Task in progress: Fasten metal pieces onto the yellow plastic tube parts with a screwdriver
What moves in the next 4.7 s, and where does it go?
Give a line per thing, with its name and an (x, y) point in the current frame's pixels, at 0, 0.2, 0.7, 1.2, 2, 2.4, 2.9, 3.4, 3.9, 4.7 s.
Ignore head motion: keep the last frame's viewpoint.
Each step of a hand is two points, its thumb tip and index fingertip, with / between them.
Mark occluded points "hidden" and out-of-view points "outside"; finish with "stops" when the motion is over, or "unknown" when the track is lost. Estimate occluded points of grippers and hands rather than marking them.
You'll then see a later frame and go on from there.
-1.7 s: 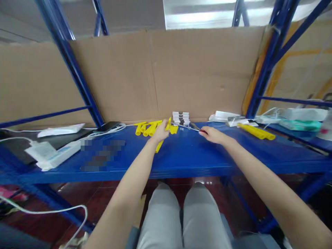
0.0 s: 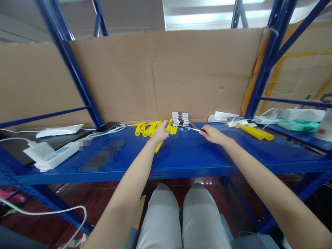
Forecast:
red-handled screwdriver: (193, 129) (193, 129) (193, 129) (193, 129) (193, 131) (193, 131) (195, 133) (195, 132) (196, 135) (195, 137)

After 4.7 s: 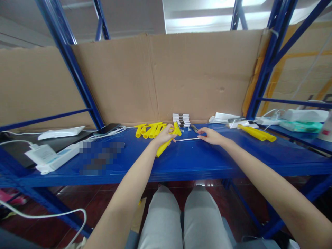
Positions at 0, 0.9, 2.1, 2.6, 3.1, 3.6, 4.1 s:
red-handled screwdriver: (196, 139) (205, 138) stops
left hand: (176, 135)/(175, 129) (179, 137)/(177, 130) stops
right hand: (198, 136)/(195, 134) (180, 127)/(179, 128) stops

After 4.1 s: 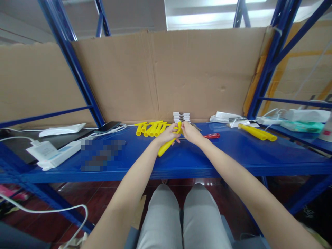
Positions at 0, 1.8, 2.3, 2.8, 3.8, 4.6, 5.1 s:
yellow T-shaped plastic tube handle: (170, 142) (180, 133) (183, 133) (170, 129) (167, 137) (168, 139) (164, 138)
left hand: (180, 135)/(180, 128) (183, 126)/(184, 124) (187, 127)/(189, 126) (172, 120)/(175, 119) (172, 127)/(171, 122) (178, 132)/(177, 125) (173, 136)/(178, 134)
right hand: (182, 127)/(180, 128) (193, 127)/(190, 125) (194, 128)/(190, 125) (197, 131)/(193, 132) (189, 133)/(183, 135) (185, 126)/(180, 126) (186, 124)/(182, 124)

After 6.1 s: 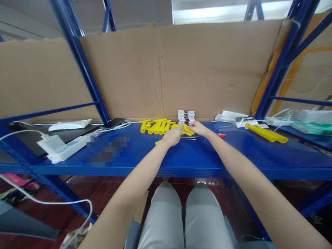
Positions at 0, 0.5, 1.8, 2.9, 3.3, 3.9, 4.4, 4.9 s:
yellow T-shaped plastic tube handle: (172, 137) (171, 138) (164, 136) (164, 136) (165, 136) (164, 137) (166, 137) (167, 137)
small yellow plastic clamp plate: (189, 129) (189, 128) (192, 117) (180, 128) (181, 128) hidden hidden hidden
left hand: (179, 134)/(186, 130) (178, 135)/(186, 130) (171, 130)/(176, 122) (170, 130)/(176, 123) (171, 130)/(176, 123) (171, 130)/(176, 123) (172, 135)/(179, 128) (173, 135)/(181, 130)
right hand: (187, 128)/(189, 131) (188, 126)/(189, 128) (191, 120)/(193, 119) (181, 132)/(179, 130) (180, 131)/(179, 130) (180, 131)/(182, 132) (183, 131)/(181, 131) (183, 126)/(181, 128)

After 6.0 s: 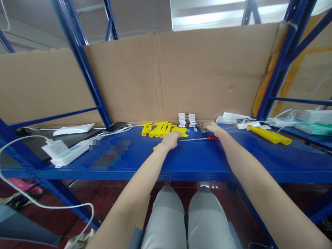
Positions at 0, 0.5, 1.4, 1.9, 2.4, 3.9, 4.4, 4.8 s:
yellow T-shaped plastic tube handle: (169, 140) (169, 140) (169, 141) (169, 141) (169, 140) (177, 136) (189, 128) (182, 117)
left hand: (175, 139)/(182, 134) (175, 139)/(183, 134) (175, 138)/(182, 134) (175, 138)/(182, 134) (175, 139)/(182, 135) (181, 136)/(184, 128) (183, 136)/(185, 127) (174, 125)/(175, 118)

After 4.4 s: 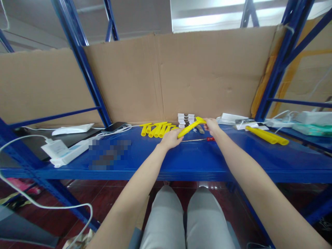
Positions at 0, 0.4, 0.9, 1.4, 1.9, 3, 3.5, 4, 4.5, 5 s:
yellow T-shaped plastic tube handle: (188, 129) (181, 118) (153, 125) (150, 128) (149, 128) (145, 130) stops
yellow tube scraper with card label: (259, 134) (259, 134) (259, 134) (259, 134) (259, 134) (261, 133) (261, 133) (248, 121) (235, 108) (195, 112)
left hand: (182, 136)/(184, 128) (174, 126)/(174, 119) (153, 126)/(152, 123) (150, 127)/(150, 123) (153, 127)/(149, 124) (167, 128)/(169, 123) (167, 128)/(169, 124) (167, 128)/(169, 124) (168, 128)/(170, 124) (173, 126)/(168, 118)
right hand: (203, 119)/(203, 120) (206, 114)/(204, 119) (198, 117)/(198, 121) (196, 117)/(197, 122) (196, 119)/(196, 123) (236, 127)/(240, 125) (254, 135)/(258, 132) unknown

